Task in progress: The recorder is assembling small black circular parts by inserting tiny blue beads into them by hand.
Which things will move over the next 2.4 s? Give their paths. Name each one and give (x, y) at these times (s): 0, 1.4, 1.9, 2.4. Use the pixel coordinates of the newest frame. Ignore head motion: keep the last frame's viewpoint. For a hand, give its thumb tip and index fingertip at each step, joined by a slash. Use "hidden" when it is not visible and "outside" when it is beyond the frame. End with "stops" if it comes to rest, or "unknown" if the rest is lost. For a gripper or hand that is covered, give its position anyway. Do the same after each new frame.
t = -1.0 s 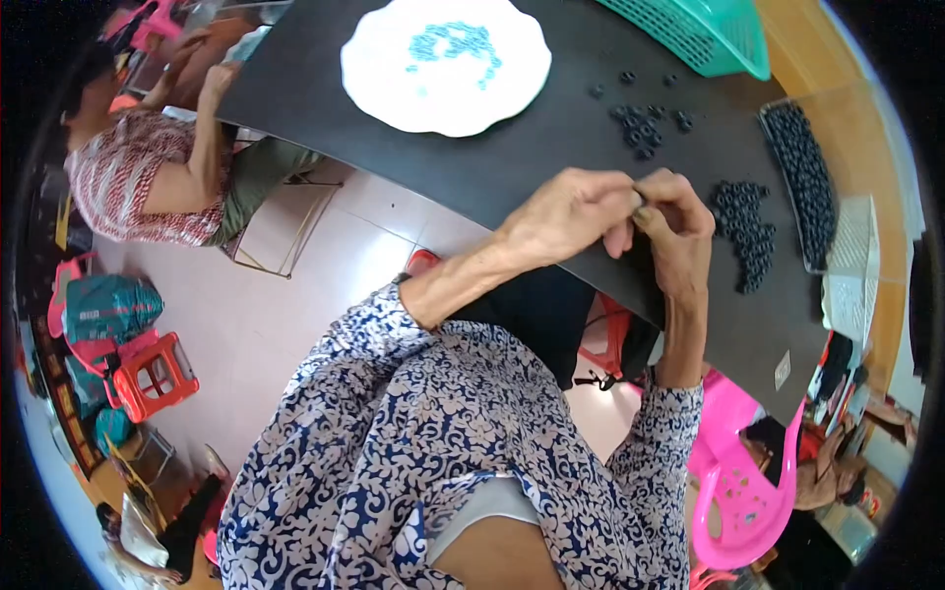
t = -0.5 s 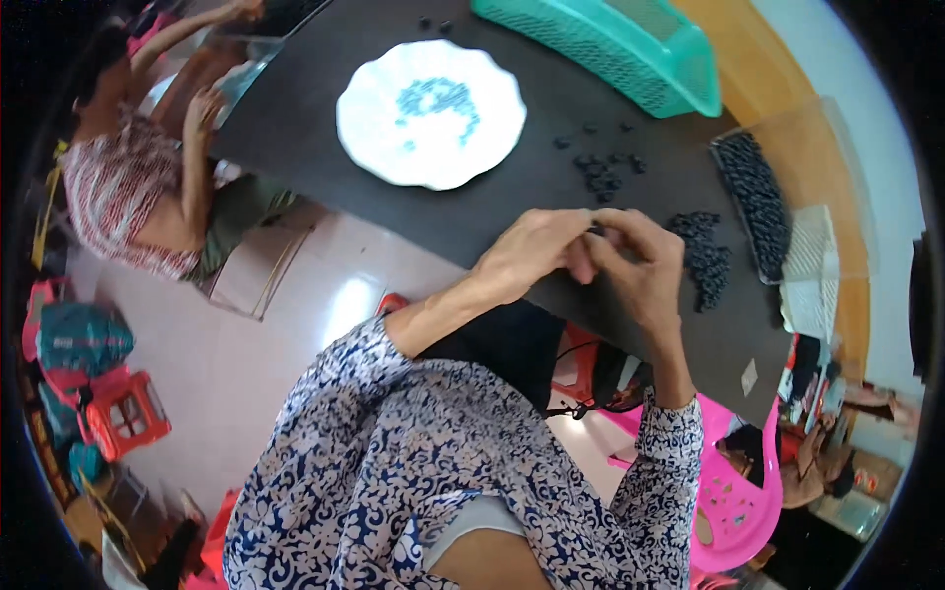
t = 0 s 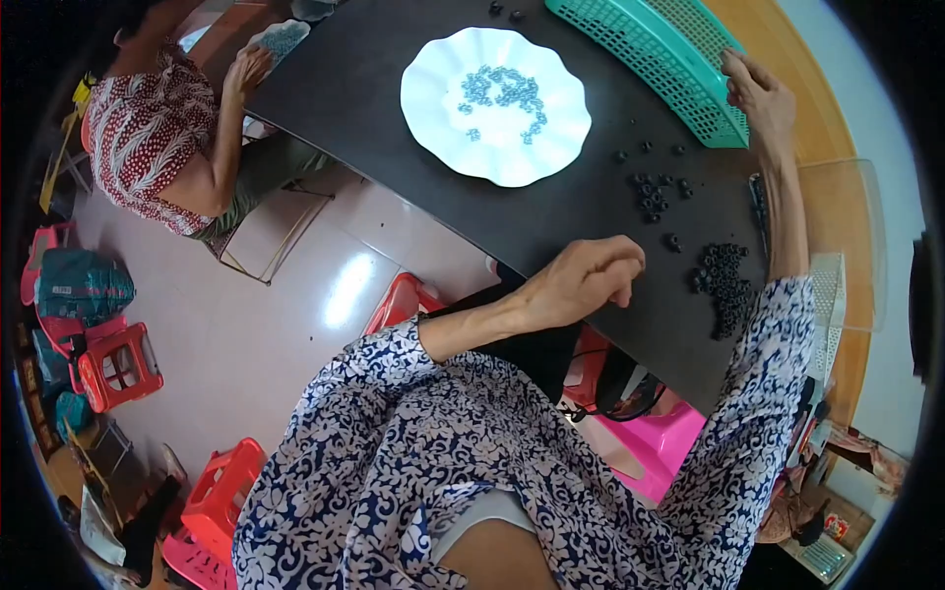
small black circular part: (645, 146) (655, 164) (644, 224) (639, 222)
left hand: (630, 264)/(636, 271) (616, 249)/(625, 251) (620, 206)/(629, 219) (611, 220)/(628, 228)
right hand: (725, 60)/(720, 57) (646, 173)/(647, 153) (627, 232)/(635, 211) (622, 241)/(625, 220)

